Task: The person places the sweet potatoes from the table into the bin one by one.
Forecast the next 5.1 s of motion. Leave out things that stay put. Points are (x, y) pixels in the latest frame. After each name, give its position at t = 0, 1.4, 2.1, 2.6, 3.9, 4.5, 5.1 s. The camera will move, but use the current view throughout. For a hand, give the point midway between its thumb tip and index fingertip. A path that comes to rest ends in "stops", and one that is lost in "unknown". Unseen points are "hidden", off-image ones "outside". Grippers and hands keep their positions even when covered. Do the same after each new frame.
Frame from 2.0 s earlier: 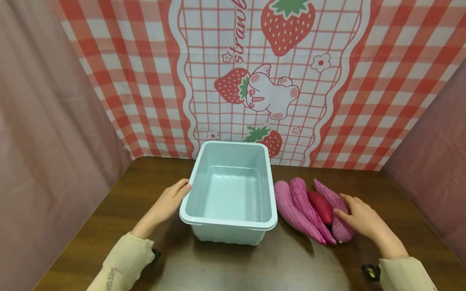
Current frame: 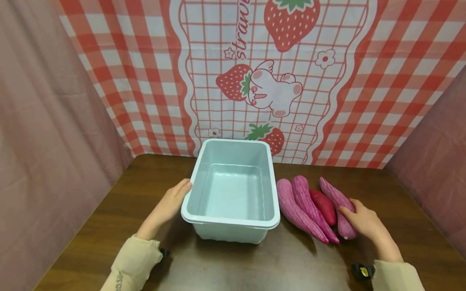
long pink sweet potato: (340, 204) (343, 203) (341, 200) (337, 200) (334, 190) (325, 182) (315, 177)
right hand: (348, 203) (355, 201) (351, 200) (347, 199) (345, 189) (336, 182) (325, 177)

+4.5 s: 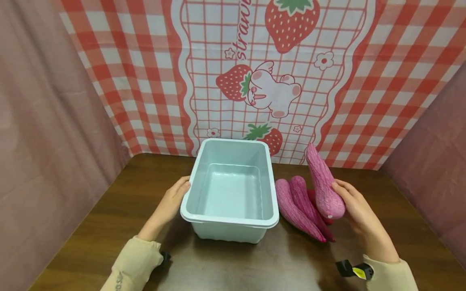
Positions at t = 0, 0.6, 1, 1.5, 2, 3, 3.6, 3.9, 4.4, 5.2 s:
long pink sweet potato: (323, 182) (314, 177) (305, 174) (299, 174) (288, 174) (278, 171) (276, 168) (275, 168) (273, 165) (264, 165)
right hand: (334, 182) (323, 177) (315, 173) (309, 173) (300, 172) (288, 169) (287, 166) (286, 166) (283, 163) (273, 163)

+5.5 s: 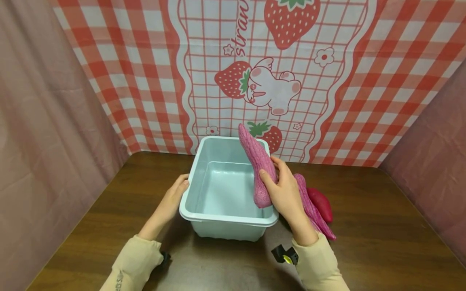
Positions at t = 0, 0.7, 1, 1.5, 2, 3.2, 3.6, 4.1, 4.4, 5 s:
long pink sweet potato: (261, 165) (256, 167) (253, 168) (249, 172) (246, 174) (243, 182) (243, 184) (242, 188) (242, 189) (242, 192)
right hand: (270, 163) (264, 166) (262, 167) (256, 170) (254, 173) (249, 181) (248, 184) (247, 188) (248, 189) (249, 192)

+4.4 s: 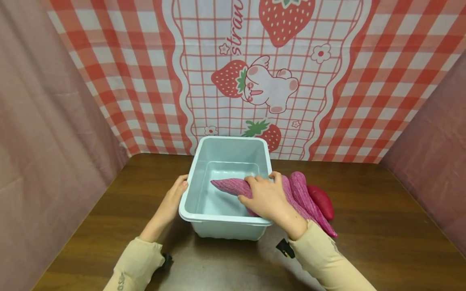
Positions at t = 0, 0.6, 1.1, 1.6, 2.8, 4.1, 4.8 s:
long pink sweet potato: (240, 188) (240, 191) (240, 193) (240, 194) (245, 203) stops
right hand: (246, 188) (248, 191) (247, 192) (247, 192) (249, 183) (284, 170) (296, 170)

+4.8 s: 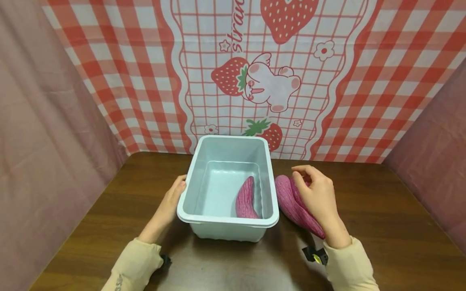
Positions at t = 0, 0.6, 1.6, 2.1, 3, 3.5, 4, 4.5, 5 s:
right hand: (297, 170) (307, 172) (330, 169) (340, 173) (338, 186) (331, 192) (327, 192) (324, 196) (327, 193)

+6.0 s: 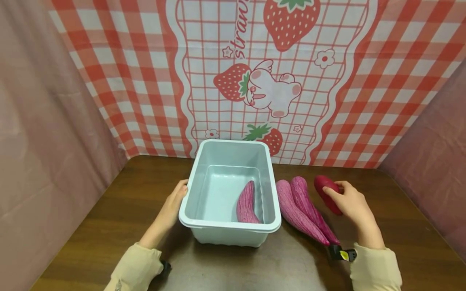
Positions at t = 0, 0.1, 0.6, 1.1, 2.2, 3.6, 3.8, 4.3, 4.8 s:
short dark red sweet potato: (329, 195) (329, 194) (327, 190) (322, 187) (309, 186) (275, 175) (270, 174) (263, 177) (259, 181)
right hand: (332, 185) (332, 184) (331, 180) (327, 177) (311, 177) (278, 169) (274, 169) (265, 172) (259, 177)

